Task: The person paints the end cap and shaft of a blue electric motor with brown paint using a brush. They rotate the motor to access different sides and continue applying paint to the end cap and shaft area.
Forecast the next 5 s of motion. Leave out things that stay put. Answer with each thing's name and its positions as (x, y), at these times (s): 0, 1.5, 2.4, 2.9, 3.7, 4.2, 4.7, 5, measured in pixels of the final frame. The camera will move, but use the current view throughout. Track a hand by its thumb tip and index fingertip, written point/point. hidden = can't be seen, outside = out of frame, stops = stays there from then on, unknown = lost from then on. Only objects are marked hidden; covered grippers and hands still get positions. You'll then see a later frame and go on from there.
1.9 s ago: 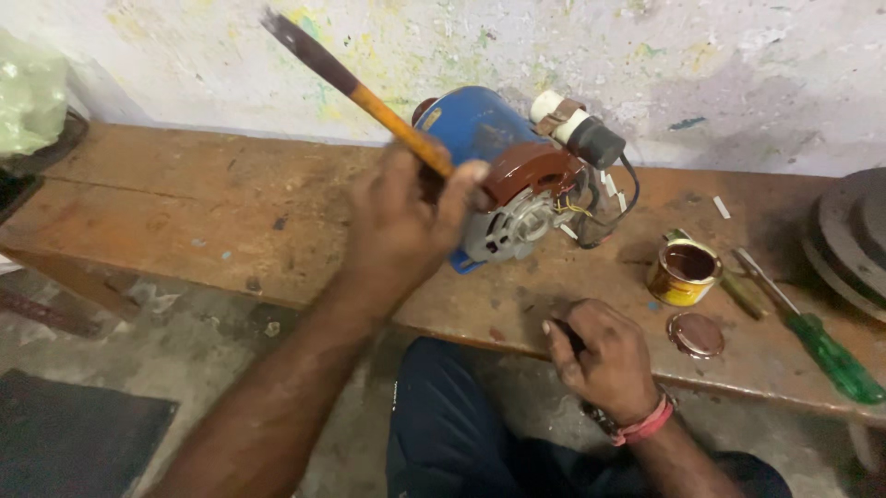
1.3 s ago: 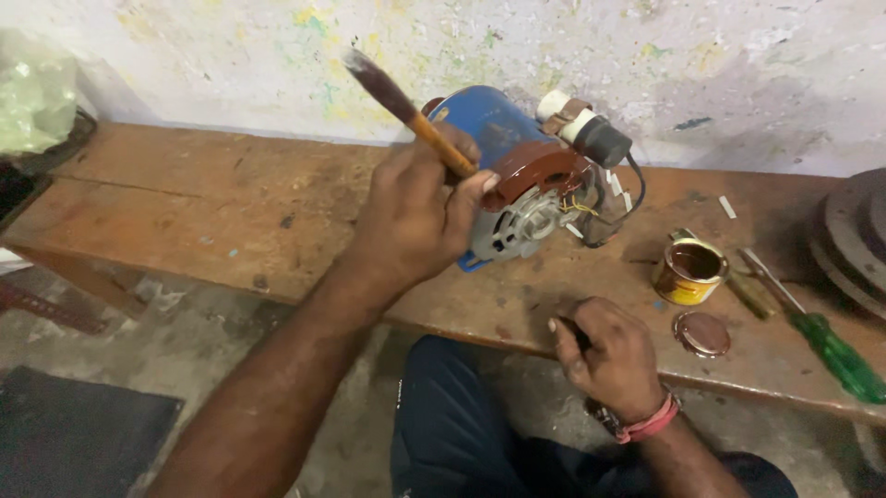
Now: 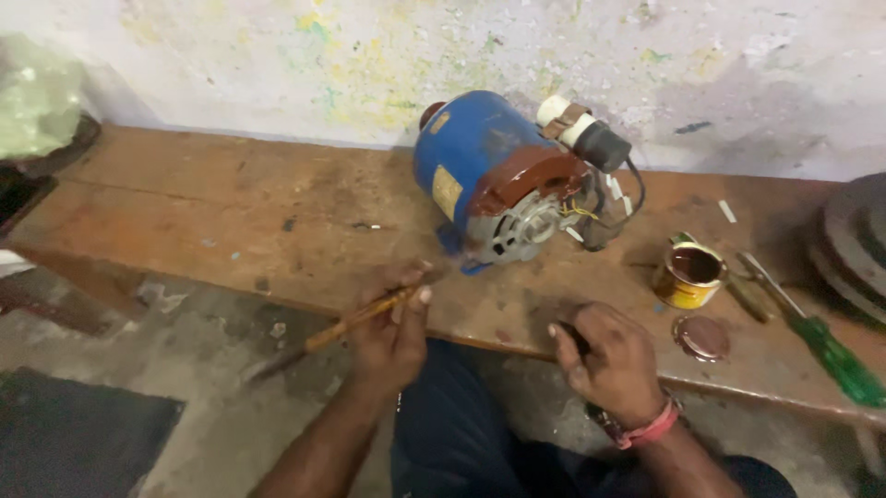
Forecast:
paintbrush with orange handle: (357, 318) (456, 386) (608, 453) outside outside (885, 278) outside outside
left hand: (421, 292)/(414, 276) (473, 354)/(486, 317) (586, 441)/(621, 406) (403, 282)/(397, 261) (415, 289)/(413, 273) (415, 288)/(413, 271) (409, 269)/(409, 258) (376, 238)/(374, 229)
right hand: (554, 330)/(567, 324) (557, 328)/(568, 323) (602, 410)/(616, 361) (796, 266)/(792, 262) (794, 267)/(792, 265) (836, 271)/(828, 270) (827, 309)/(811, 296) (852, 298)/(825, 292)

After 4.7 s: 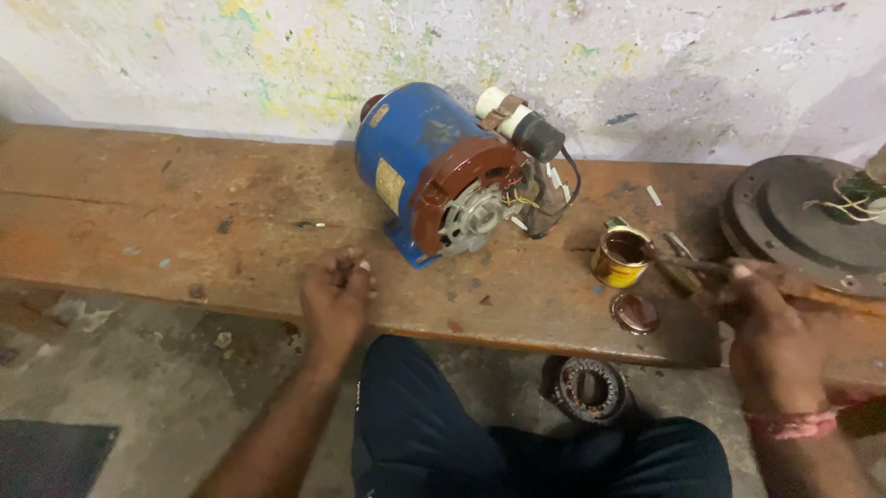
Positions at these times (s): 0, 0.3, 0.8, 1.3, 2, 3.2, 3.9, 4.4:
paintbrush with orange handle: (789, 286) (790, 297) (546, 348) (537, 329) (493, 341) (461, 374) (307, 235) (303, 235)
left hand: (362, 264)/(362, 253) (327, 234)/(324, 224) (325, 234)/(322, 228) (326, 234)/(325, 228) (327, 232)/(322, 226) stops
right hand: (741, 287)/(729, 277) (762, 277)/(740, 273) (498, 321)/(491, 299) (495, 292)/(485, 271) (473, 317)/(455, 289) (446, 352)/(425, 320) (377, 229)/(349, 225) (382, 231)/(347, 224)

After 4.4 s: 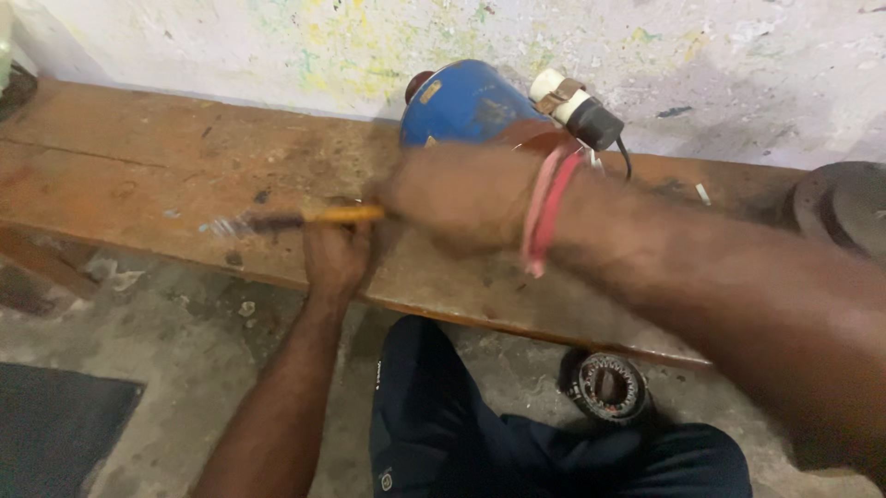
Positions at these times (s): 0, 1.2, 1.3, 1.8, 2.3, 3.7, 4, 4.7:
paintbrush with orange handle: (353, 213) (485, 98) (492, 107) (402, 262) (619, 156) (728, 205) (696, 256) (670, 327)
right hand: (436, 215)/(398, 205) (473, 161)/(464, 158) (478, 186)/(473, 191) (452, 261)/(418, 239) (500, 180)/(494, 177) (646, 172)/(658, 170) (641, 211)/(652, 197) (598, 257)/(606, 237)

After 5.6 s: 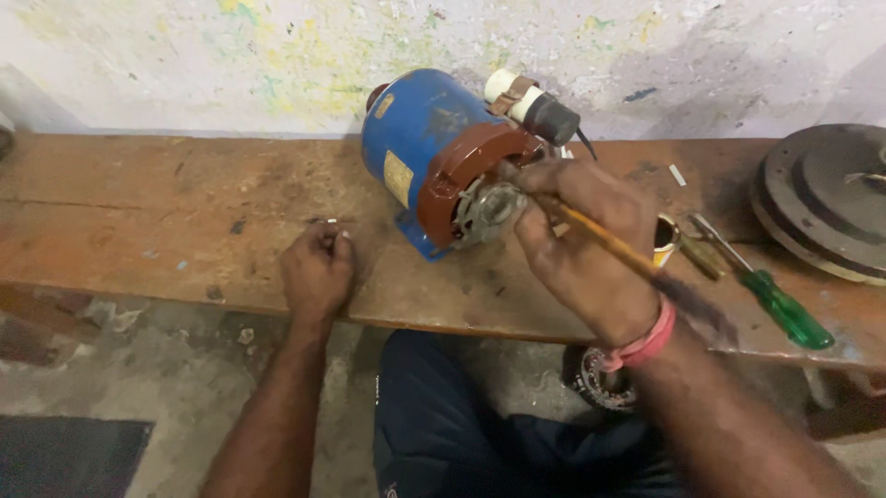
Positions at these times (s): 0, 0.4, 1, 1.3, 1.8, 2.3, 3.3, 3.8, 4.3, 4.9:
paintbrush with orange handle: (609, 242) (635, 214) (594, 155) (594, 252) (601, 288) (599, 294) (638, 247) (665, 249) (650, 259) (565, 346)
right hand: (525, 205)/(518, 192) (518, 190)/(511, 189) (516, 169)/(519, 159) (519, 217)/(526, 202) (535, 254)/(543, 240) (530, 265)/(532, 240) (559, 212)/(568, 198) (584, 223)/(586, 214) (574, 225)/(577, 225) (531, 299)/(523, 278)

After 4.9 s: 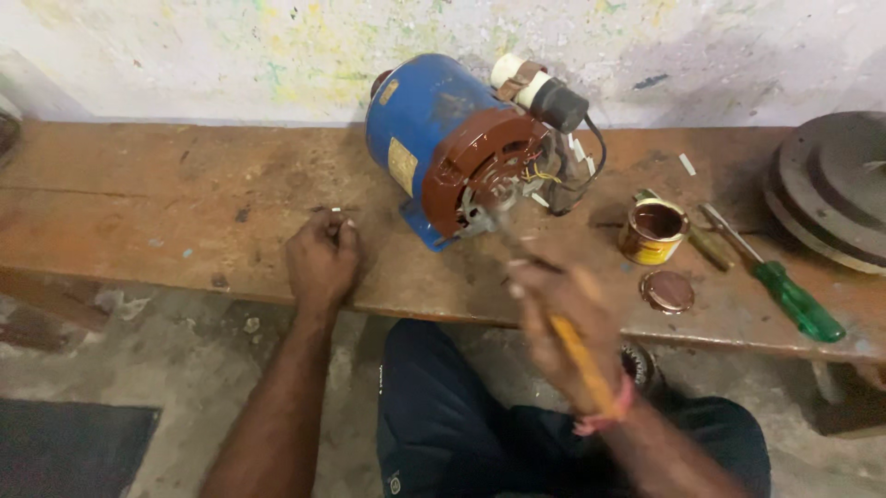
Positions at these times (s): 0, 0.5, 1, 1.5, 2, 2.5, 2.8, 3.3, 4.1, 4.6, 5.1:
paintbrush with orange handle: (568, 336) (541, 349) (548, 355) (575, 335) (540, 343) (508, 337) (500, 339) (498, 333) (580, 311) (584, 280) (590, 282)
right hand: (534, 288)/(527, 267) (509, 305)/(495, 281) (519, 298)/(507, 276) (513, 288)/(507, 268) (501, 294)/(492, 270) (478, 278)/(469, 251) (478, 282)/(467, 246) (479, 293)/(471, 267) (516, 256)/(520, 241) (534, 233)/(536, 211) (532, 241)/(534, 218)

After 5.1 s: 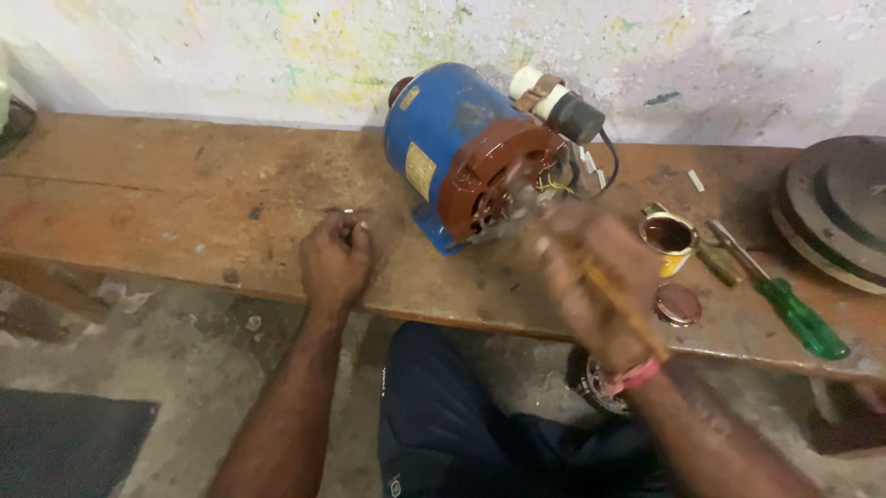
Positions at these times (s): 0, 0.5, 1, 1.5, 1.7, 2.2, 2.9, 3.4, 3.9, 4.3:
paintbrush with orange handle: (609, 290) (654, 290) (623, 299) (625, 277) (650, 281) (629, 272) (643, 276) (588, 317) (625, 336) (823, 216)
right hand: (552, 248)/(555, 226) (579, 231)/(585, 212) (560, 243)/(564, 222) (576, 238)/(578, 219) (595, 242)/(595, 223) (582, 236)/(584, 227) (581, 250)/(581, 237) (550, 280)/(550, 262) (572, 289)/(572, 272) (767, 215)/(787, 208)

